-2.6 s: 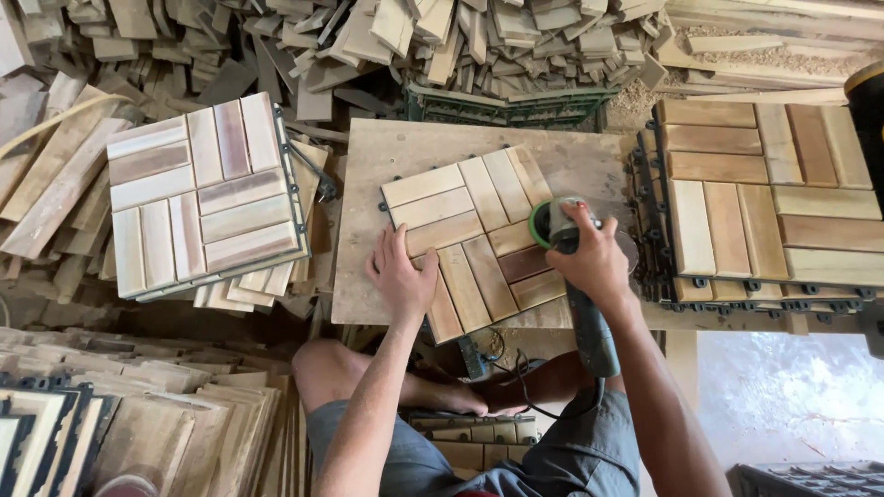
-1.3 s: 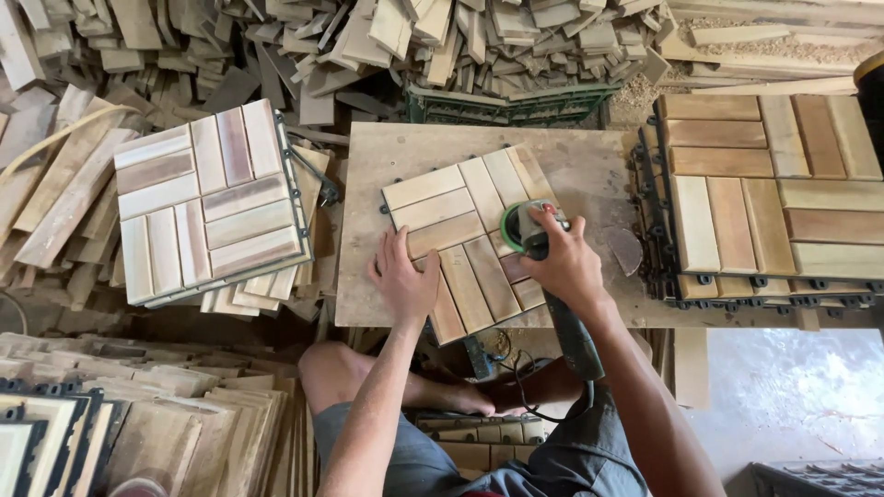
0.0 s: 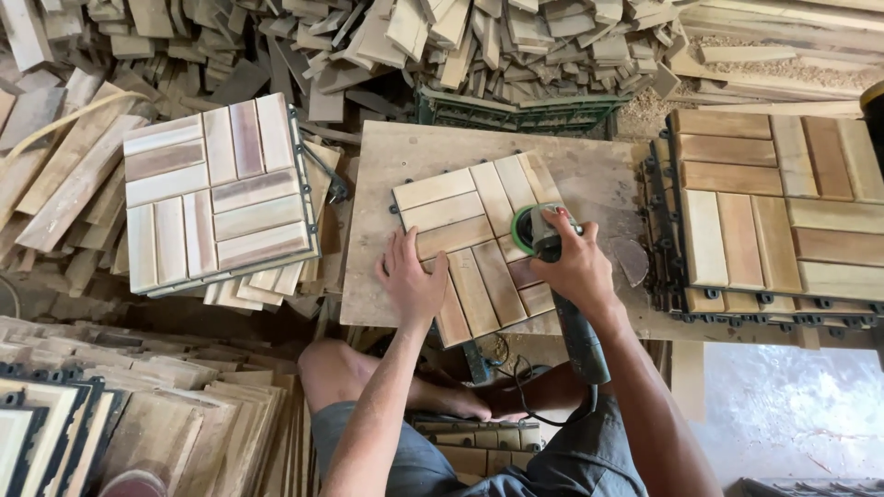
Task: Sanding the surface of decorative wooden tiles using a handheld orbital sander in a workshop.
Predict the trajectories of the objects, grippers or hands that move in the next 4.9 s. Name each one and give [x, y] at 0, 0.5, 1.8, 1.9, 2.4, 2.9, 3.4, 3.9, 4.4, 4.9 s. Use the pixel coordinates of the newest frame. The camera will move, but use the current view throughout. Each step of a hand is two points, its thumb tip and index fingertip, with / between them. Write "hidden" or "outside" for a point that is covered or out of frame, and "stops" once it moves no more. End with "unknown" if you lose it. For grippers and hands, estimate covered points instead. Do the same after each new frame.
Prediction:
handheld sander with green disc: [548, 248] [543, 247] [576, 251] [558, 256] [564, 257] [546, 257] [578, 250] [597, 243] [602, 268] [558, 290]
right hand: [535, 266]/[545, 214] [531, 265]/[541, 212] [561, 268]/[576, 217] [547, 275]/[558, 227] [549, 273]/[565, 226] [536, 278]/[544, 229] [566, 266]/[580, 218] [580, 259]/[599, 211] [581, 285]/[605, 239] [549, 312]/[557, 261]

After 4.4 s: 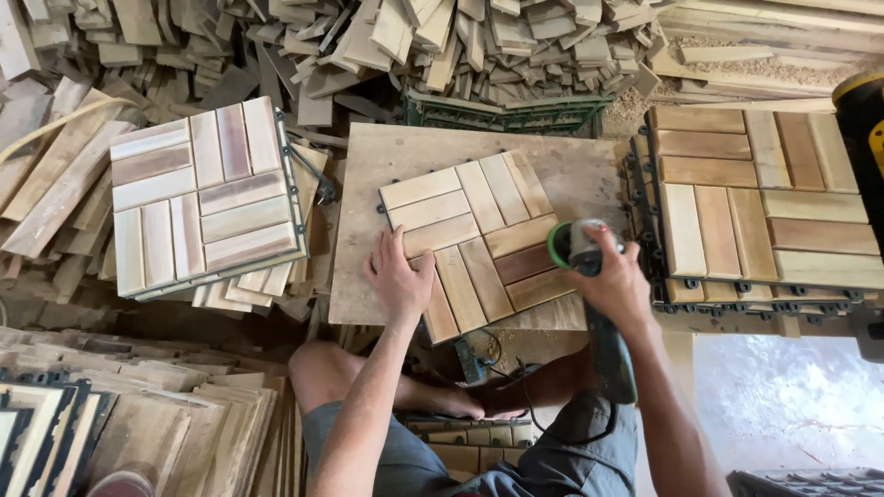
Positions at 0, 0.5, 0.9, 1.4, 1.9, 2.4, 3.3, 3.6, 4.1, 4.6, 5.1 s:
handheld sander with green disc: [586, 261] [543, 283] [580, 266] [538, 277] [574, 266] [545, 265] [553, 263] [564, 257] [560, 261] stops
right hand: [565, 277]/[587, 232] [535, 305]/[541, 255] [562, 282]/[582, 236] [529, 295]/[537, 245] [558, 283]/[577, 236] [533, 284]/[543, 234] [537, 281]/[553, 233] [548, 276]/[566, 228] [545, 279]/[560, 230] stops

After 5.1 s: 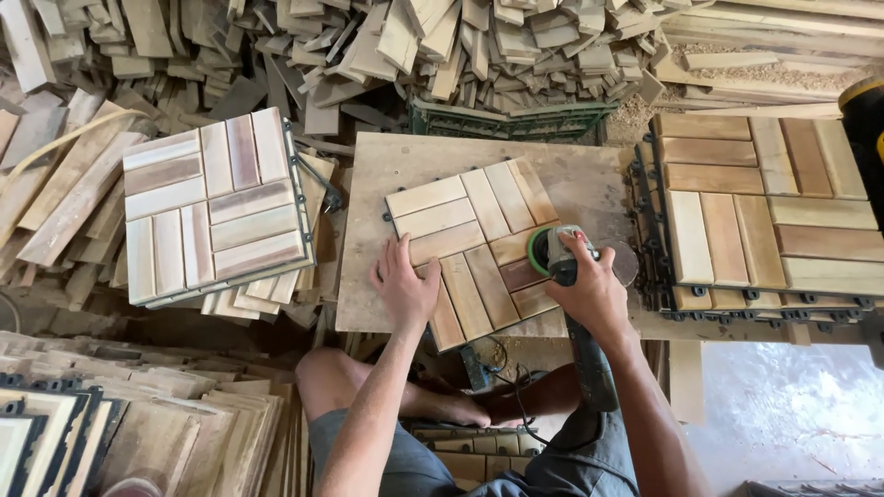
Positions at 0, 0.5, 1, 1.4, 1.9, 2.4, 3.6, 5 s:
handheld sander with green disc: [564, 269] [567, 267] [560, 267] [536, 272] [579, 266] [541, 264] [583, 237] [561, 272]
right hand: [548, 288]/[562, 239] [552, 284]/[565, 237] [546, 284]/[559, 236] [525, 288]/[535, 240] [566, 282]/[578, 234] [531, 284]/[538, 237] [570, 253]/[585, 206] [550, 292]/[561, 248]

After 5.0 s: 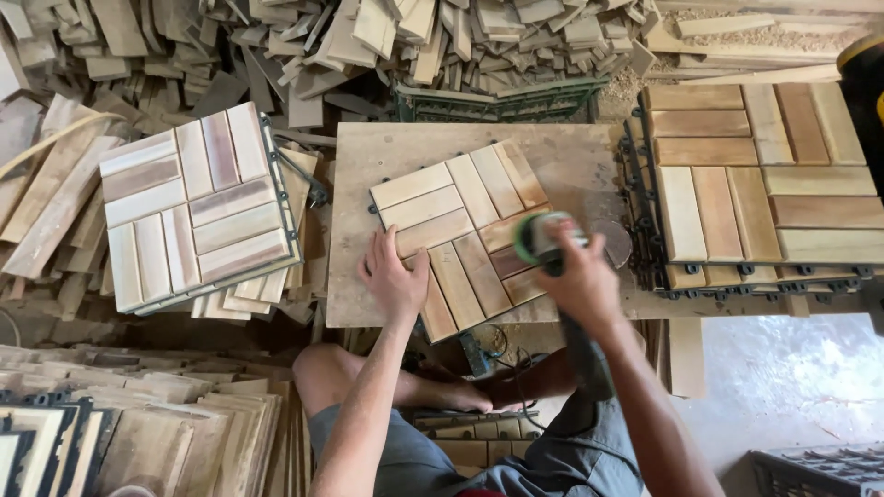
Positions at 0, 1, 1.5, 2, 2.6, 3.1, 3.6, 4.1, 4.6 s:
handheld sander with green disc: [551, 258] [510, 285] [593, 257] [557, 281] [544, 306] [568, 287] [611, 272] [561, 297] [518, 310]
right hand: [540, 279]/[550, 233] [501, 308]/[501, 257] [575, 275]/[594, 227] [546, 304]/[554, 255] [533, 329]/[537, 278] [557, 310]/[567, 260] [595, 286]/[613, 241] [548, 323]/[561, 271] [506, 336]/[506, 279]

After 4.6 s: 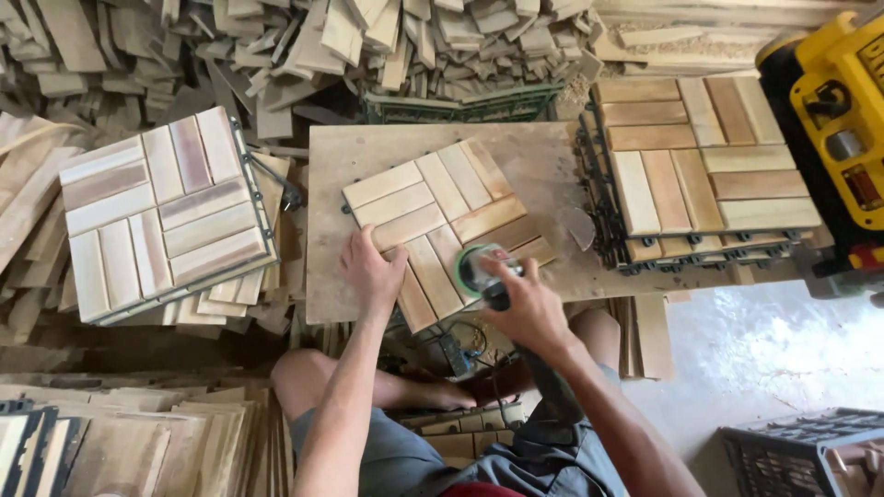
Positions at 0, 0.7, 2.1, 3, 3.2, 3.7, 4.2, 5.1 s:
handheld sander with green disc: [495, 291] [447, 255] [503, 225] [517, 225] [491, 260] [533, 237] stops
wooden deck tile with one dark brown slat: [445, 229] [421, 236] [425, 233] [431, 221] [437, 228] [427, 227] [425, 222] [429, 194]
left hand: [400, 251]/[373, 226] [375, 255]/[345, 233] [377, 249]/[348, 225] [379, 234]/[367, 213] [376, 212]/[378, 193] [370, 182]/[359, 170] [401, 239]/[360, 220] [415, 224]/[388, 197]
right hand: [484, 317]/[481, 263] [434, 277]/[435, 228] [488, 247]/[498, 200] [502, 241]/[508, 198] [479, 287]/[477, 238] [522, 256]/[525, 212] stops

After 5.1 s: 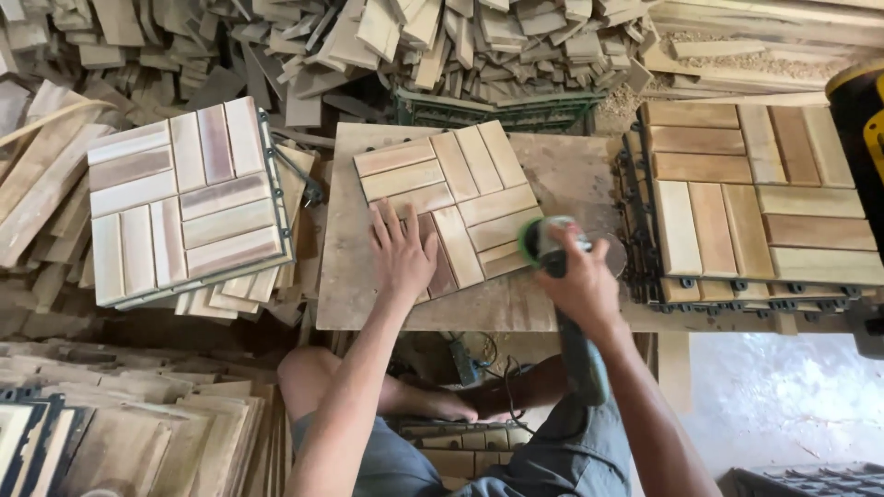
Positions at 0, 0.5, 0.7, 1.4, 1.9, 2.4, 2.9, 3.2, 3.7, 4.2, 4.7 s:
handheld sander with green disc: [555, 260] [568, 247] [539, 258] [525, 270] [579, 254] [497, 273] [538, 259] [569, 246] [493, 272] [569, 246] [487, 267]
left hand: [436, 237]/[410, 207] [438, 250]/[421, 221] [427, 247]/[421, 220] [445, 257]/[423, 221] [442, 255]/[421, 223] [440, 251]/[421, 223] [438, 253]/[419, 225] [437, 255]/[419, 226] [432, 251]/[420, 226] stops
right hand: [544, 280]/[552, 236] [553, 265]/[569, 220] [526, 278]/[538, 232] [516, 290]/[523, 244] [563, 267]/[578, 225] [488, 294]/[490, 242] [530, 279]/[537, 234] [558, 262]/[571, 219] [487, 291]/[483, 241] [557, 261]/[570, 219] [482, 291]/[476, 238]

